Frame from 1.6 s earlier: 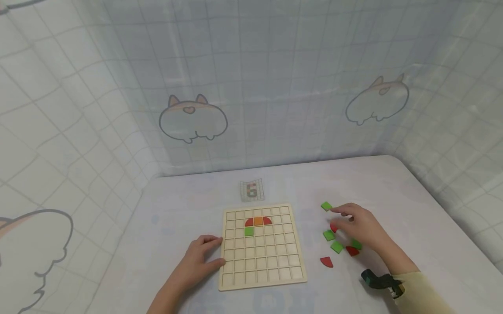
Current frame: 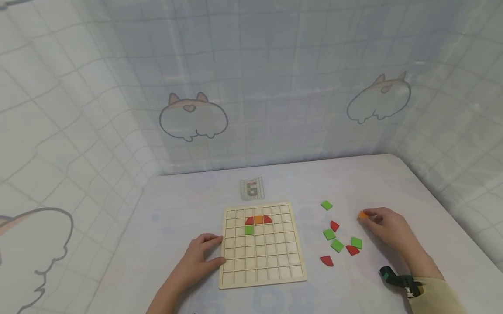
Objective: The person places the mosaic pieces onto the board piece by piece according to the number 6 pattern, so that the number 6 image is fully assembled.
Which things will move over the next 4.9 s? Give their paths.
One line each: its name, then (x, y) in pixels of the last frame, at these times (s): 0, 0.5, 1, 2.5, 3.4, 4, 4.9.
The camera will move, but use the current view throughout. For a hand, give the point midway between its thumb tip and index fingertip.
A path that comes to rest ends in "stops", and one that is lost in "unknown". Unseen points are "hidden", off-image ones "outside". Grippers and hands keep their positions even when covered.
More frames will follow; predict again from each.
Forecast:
orange square mosaic piece: (363, 216) (338, 213) (311, 210) (255, 235) (249, 240) stops
right hand: (358, 220) (332, 217) (304, 214) (246, 239) (242, 247) stops

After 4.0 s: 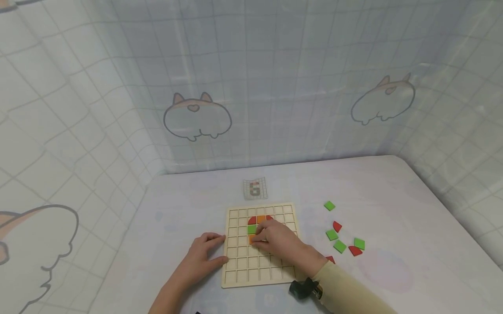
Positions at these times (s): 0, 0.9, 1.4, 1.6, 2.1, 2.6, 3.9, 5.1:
green square mosaic piece: (329, 206) (329, 206) (329, 206) (329, 206) (329, 206) (329, 206) (328, 208) (307, 212)
right hand: (246, 247) (245, 247) (248, 243) (256, 234) (289, 214) (317, 206) (324, 213) (302, 217)

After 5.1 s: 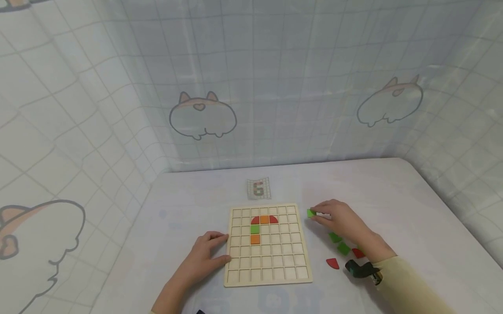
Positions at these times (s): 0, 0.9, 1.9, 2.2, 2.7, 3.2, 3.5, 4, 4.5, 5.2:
green square mosaic piece: (311, 213) (291, 219) (266, 235) stops
right hand: (306, 218) (284, 224) (258, 240) (259, 243) (258, 247) (260, 244) (270, 236) (293, 231) (323, 224) (346, 245)

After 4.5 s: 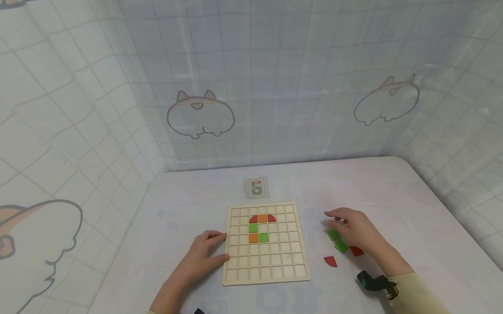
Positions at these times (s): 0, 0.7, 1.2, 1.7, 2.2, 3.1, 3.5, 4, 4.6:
red quarter-circle mosaic piece: (338, 226) (338, 226) (339, 227) (339, 227) (341, 227) (346, 228) (347, 230) (333, 220) (305, 221)
right hand: (320, 222) (343, 243) (333, 231) (331, 232) (334, 233) (338, 235) (340, 235) (325, 226) (296, 226)

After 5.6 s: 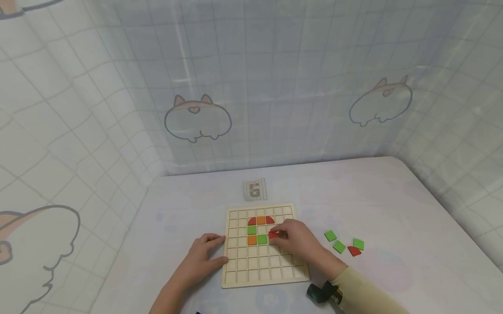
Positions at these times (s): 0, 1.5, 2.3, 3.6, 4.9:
green square mosaic piece: (331, 235) (331, 235) hidden (329, 233) (313, 234)
right hand: (263, 240) (263, 243) (293, 233) (318, 235) (306, 238)

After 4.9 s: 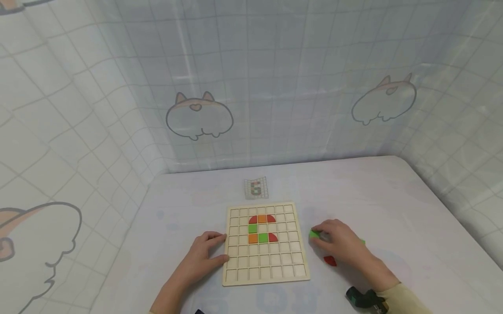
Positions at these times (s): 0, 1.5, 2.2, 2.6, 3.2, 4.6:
green square mosaic piece: (314, 234) (277, 244) (275, 247) stops
right hand: (307, 238) (267, 249) (266, 252) (266, 253) (270, 247) (316, 240)

